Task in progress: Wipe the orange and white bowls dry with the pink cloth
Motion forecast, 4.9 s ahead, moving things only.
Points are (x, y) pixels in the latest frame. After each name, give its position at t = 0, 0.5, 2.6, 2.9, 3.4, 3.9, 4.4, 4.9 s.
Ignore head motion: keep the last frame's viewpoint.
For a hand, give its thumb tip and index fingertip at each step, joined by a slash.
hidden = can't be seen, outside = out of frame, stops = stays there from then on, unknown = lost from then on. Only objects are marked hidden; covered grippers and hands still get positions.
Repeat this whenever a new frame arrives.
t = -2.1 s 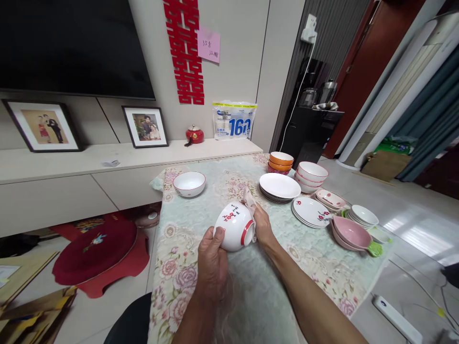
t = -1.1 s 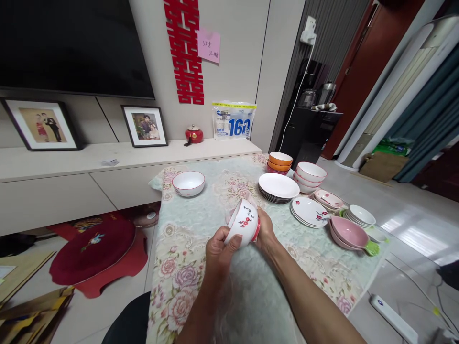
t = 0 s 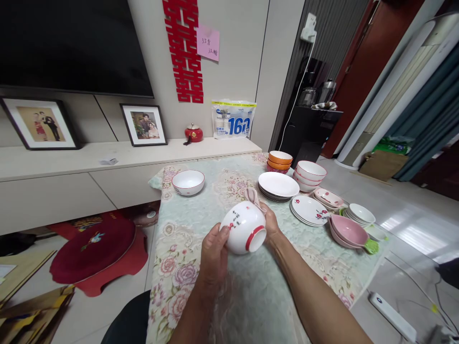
white bowl with red floral pattern and red foot: (243, 228) (236, 237) (238, 226) (235, 225) (238, 230) (244, 228) (236, 234) (241, 232)
pink cloth: (252, 197) (237, 210) (252, 197) (249, 199) (244, 201) (254, 196) (245, 202) (246, 201)
left hand: (229, 227)/(229, 231) (240, 232)/(236, 236) (224, 225)/(227, 226) (226, 227)/(227, 235) (235, 230)/(232, 240) (230, 227)/(230, 234) (239, 234)/(236, 238) (235, 232)/(233, 240)
right hand: (255, 200)/(249, 207) (243, 214)/(234, 212) (253, 201)/(247, 207) (251, 204)/(242, 202) (247, 207)/(239, 203) (257, 200)/(249, 205) (247, 209)/(239, 208) (253, 203)/(244, 202)

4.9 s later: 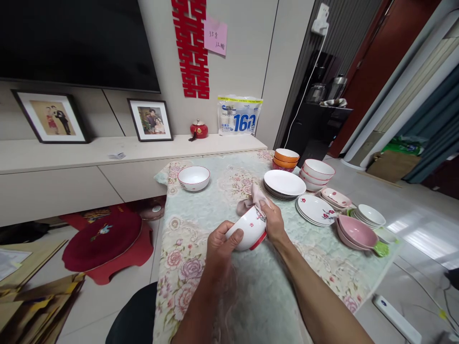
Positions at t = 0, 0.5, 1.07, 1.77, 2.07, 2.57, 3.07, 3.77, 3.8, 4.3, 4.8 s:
white bowl with red floral pattern and red foot: (247, 229) (251, 226) (241, 222) (249, 222) (249, 220) (249, 226) (241, 232) (246, 221) (246, 220) (243, 216) (237, 223)
pink cloth: (252, 199) (262, 192) (256, 198) (259, 194) (260, 193) (262, 194) (243, 207) (253, 208) (254, 207) (253, 202) (241, 207)
left hand: (242, 229)/(239, 237) (236, 223)/(240, 225) (238, 225)/(238, 229) (241, 228)/(244, 232) (232, 224)/(240, 216) (243, 228)/(242, 228) (248, 230)/(245, 235) (251, 241)/(252, 236) (250, 239)/(249, 228) (244, 221)/(225, 207) (240, 219)/(223, 207)
right hand: (259, 200)/(250, 199) (266, 199)/(259, 202) (256, 204)/(247, 195) unknown

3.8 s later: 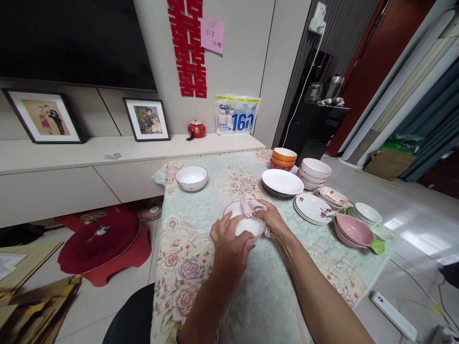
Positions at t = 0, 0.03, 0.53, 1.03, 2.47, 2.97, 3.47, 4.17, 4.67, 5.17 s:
white bowl with red floral pattern and red foot: (244, 221) (244, 220) (241, 215) (235, 223) (226, 215) stops
pink cloth: (251, 207) (252, 206) (251, 201) (238, 207) (229, 222) (229, 217) (228, 213) (225, 213) (227, 215) (228, 215)
left hand: (249, 241)/(250, 235) (248, 238)/(247, 228) (242, 221)/(222, 207) (238, 219)/(221, 207) (221, 214)/(206, 206) (226, 215)/(209, 207) (223, 215)/(210, 208) (225, 214)/(212, 206) (225, 215)/(211, 207) (224, 214)/(208, 207)
right hand: (253, 215)/(250, 202) (253, 214)/(250, 201) (250, 208)/(250, 196) (244, 215)/(241, 197) (225, 240)/(215, 231) (225, 236)/(219, 233) (229, 235)/(221, 235) (225, 234)/(218, 230) (226, 234)/(220, 234) (226, 234)/(221, 234)

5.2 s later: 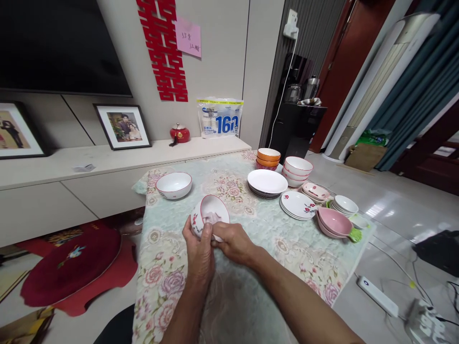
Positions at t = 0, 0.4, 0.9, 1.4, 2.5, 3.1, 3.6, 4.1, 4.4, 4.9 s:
white bowl with red floral pattern and red foot: (210, 218) (209, 219) (210, 218) (211, 218) (212, 218) (222, 227) (223, 226) (222, 227) (226, 225) (216, 225)
pink cloth: (212, 221) (214, 216) (213, 218) (212, 227) (213, 225) (231, 213) (226, 224) (225, 223) (225, 226) (219, 218)
left hand: (207, 220)/(192, 214) (206, 219)/(194, 211) (207, 219)/(195, 211) (207, 220)/(197, 211) (206, 220)/(195, 211) (222, 225)/(213, 211) (218, 224)/(212, 212) (220, 225)/(213, 212) (216, 224)/(209, 212) (214, 223)/(204, 212)
right hand: (211, 240)/(206, 241) (216, 240)/(209, 242) (214, 245)/(203, 243) (211, 247)/(198, 233) (210, 242)/(200, 230) (226, 230)/(218, 224) (225, 229)/(218, 226) (225, 227)/(219, 221) (217, 224)/(214, 227) (218, 232)/(214, 230)

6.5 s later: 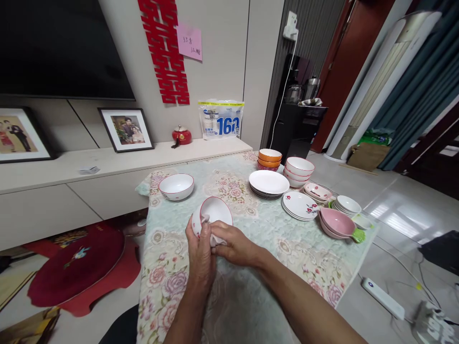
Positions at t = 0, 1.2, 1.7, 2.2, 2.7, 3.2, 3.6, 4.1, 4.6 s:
white bowl with red floral pattern and red foot: (212, 219) (214, 219) (213, 219) (213, 216) (213, 217) (215, 219) (213, 219) (216, 222) (225, 223)
pink cloth: (214, 236) (219, 240) (218, 237) (223, 231) (223, 233) (220, 238) (220, 218) (237, 222) (251, 220)
left hand: (206, 221)/(197, 213) (210, 220)/(197, 211) (210, 222)/(196, 212) (213, 222)/(196, 211) (213, 222)/(194, 212) (210, 222)/(196, 211) (209, 221)/(198, 210) (202, 220)/(202, 210) (201, 221)/(209, 212)
right hand: (212, 248)/(202, 240) (214, 247)/(207, 243) (212, 247)/(203, 239) (212, 240)/(206, 234) (212, 241)/(206, 237) (213, 244)/(208, 242) (221, 239)/(212, 239) (221, 232)/(218, 222) (242, 207)/(237, 202)

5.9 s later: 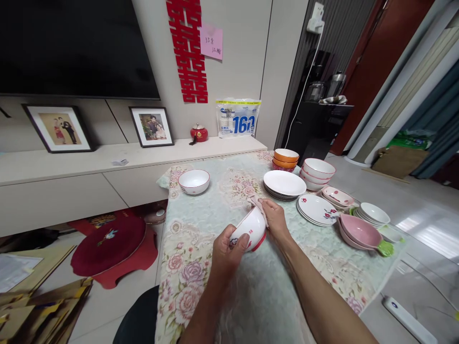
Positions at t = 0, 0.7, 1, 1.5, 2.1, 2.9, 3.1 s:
white bowl with red floral pattern and red foot: (249, 230) (242, 234) (247, 230) (252, 229) (236, 236) (249, 226) (253, 233)
pink cloth: (257, 205) (239, 213) (256, 200) (247, 207) (232, 219) hidden hidden
left hand: (246, 234)/(239, 245) (246, 232)/(240, 240) (237, 226)/(232, 243) (236, 225)/(237, 232) (241, 228)/(238, 228) (238, 226)/(240, 223) (246, 232)/(244, 233)
right hand: (257, 200)/(253, 204) (248, 216)/(241, 215) (261, 201)/(256, 203) unknown

